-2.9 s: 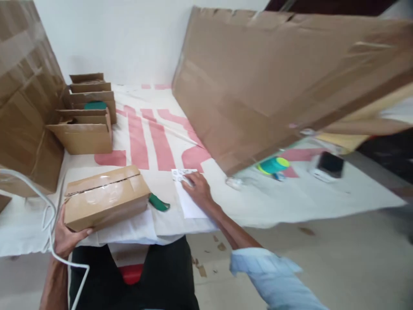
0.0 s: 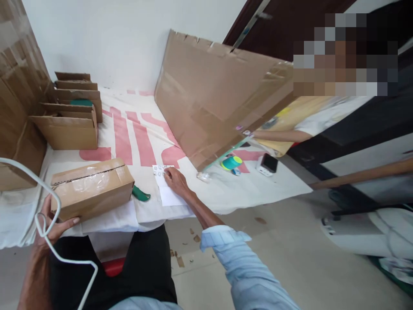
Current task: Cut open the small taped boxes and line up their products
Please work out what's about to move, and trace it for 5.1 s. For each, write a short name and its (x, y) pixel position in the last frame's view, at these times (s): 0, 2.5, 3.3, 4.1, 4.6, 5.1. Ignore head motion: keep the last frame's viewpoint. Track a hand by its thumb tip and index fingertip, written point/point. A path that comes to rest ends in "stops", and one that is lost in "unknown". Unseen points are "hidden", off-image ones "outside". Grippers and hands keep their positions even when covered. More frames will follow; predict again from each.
small taped cardboard box: (92, 190) (89, 201) (92, 208) (91, 216) stops
green utility knife: (141, 194) (141, 194) (143, 173) (66, 217) (59, 215) (70, 210)
left hand: (78, 213)/(63, 194) (69, 230)/(42, 200) (69, 237)/(51, 206) (71, 243)/(54, 209) (70, 242)/(54, 208) (70, 239)/(54, 205)

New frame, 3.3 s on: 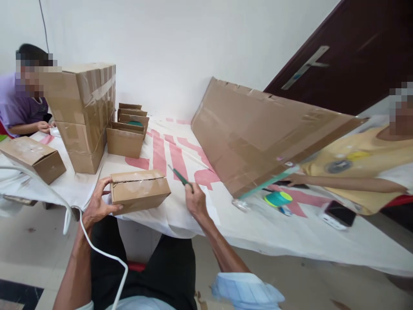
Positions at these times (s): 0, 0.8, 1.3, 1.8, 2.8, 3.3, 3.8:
small taped cardboard box: (140, 190) (139, 195) (140, 194) (138, 194) (131, 188) (122, 192) (131, 194)
green utility knife: (181, 177) (140, 179) (138, 174) (139, 177) (169, 194) (183, 202) (183, 202)
left hand: (121, 205)/(115, 180) (122, 209)/(116, 182) (122, 208)/(116, 182) (122, 206)/(116, 180) (112, 205)/(106, 169) (98, 192)/(96, 169) (100, 201)/(101, 172)
right hand: (186, 183)/(183, 186) (143, 179)/(143, 181) (142, 173)/(145, 176) (140, 176)/(148, 176) (169, 186)/(165, 176) (141, 232)/(138, 231) (156, 222)/(150, 221)

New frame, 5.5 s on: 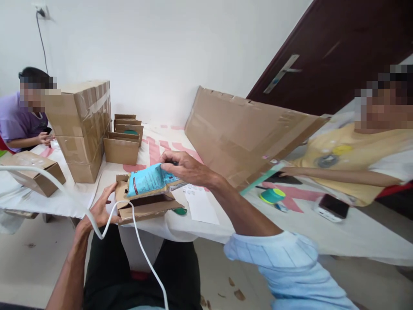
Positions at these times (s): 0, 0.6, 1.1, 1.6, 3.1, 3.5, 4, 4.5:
small taped cardboard box: hidden (145, 198) (145, 198) (145, 198) (145, 198) (159, 190) (152, 181) (127, 160)
colorful printed pouch: (150, 179) (141, 156) (141, 156) (141, 160) (126, 160) (128, 160) (128, 160) hidden
right hand: (162, 167)/(165, 170) (159, 142)/(149, 147) (148, 158)/(152, 160) (148, 163)/(152, 166) (134, 163)/(137, 165) stops

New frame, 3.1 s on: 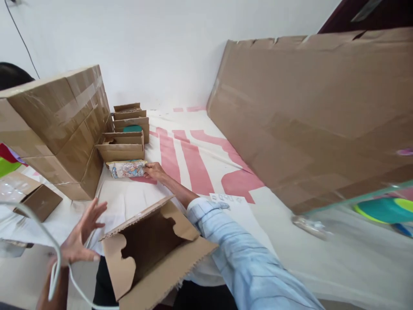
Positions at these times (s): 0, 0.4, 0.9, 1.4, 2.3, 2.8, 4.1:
small taped cardboard box: (154, 252) (167, 233) (157, 213) (121, 178) (128, 157) (141, 145) (128, 150)
green utility knife: (198, 229) (198, 229) (198, 229) (198, 229) (189, 219) (185, 214) (194, 222)
left hand: (102, 252)/(99, 198) (133, 255)/(111, 207) (136, 236)/(109, 201) (109, 191)/(97, 187) (128, 174)/(125, 180) (133, 162)/(129, 167) (137, 169)/(134, 170)

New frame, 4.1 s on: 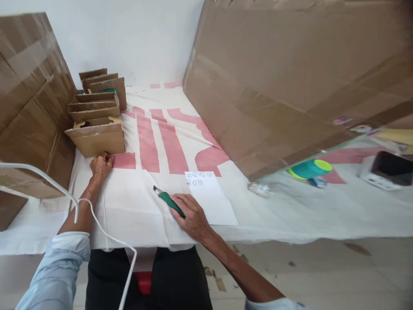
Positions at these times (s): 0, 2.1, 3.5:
small taped cardboard box: (97, 138) (98, 147) (98, 147)
green utility knife: (170, 201) (181, 210) (181, 210)
left hand: (112, 157)/(110, 158) (113, 187)/(112, 179) (160, 191)/(165, 187)
right hand: (173, 206)/(167, 196) outside (214, 206)/(211, 198)

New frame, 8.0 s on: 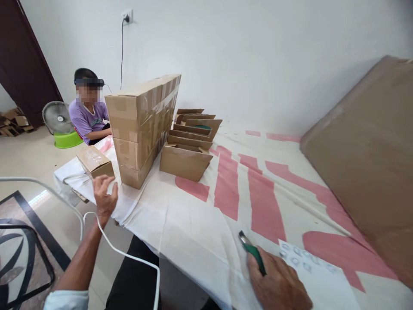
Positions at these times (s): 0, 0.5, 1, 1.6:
small taped cardboard box: (96, 164) (97, 166) (100, 170) (117, 188)
left hand: (114, 183)/(115, 178) (93, 164)/(85, 159) (94, 167)/(87, 163) (108, 176)/(98, 165)

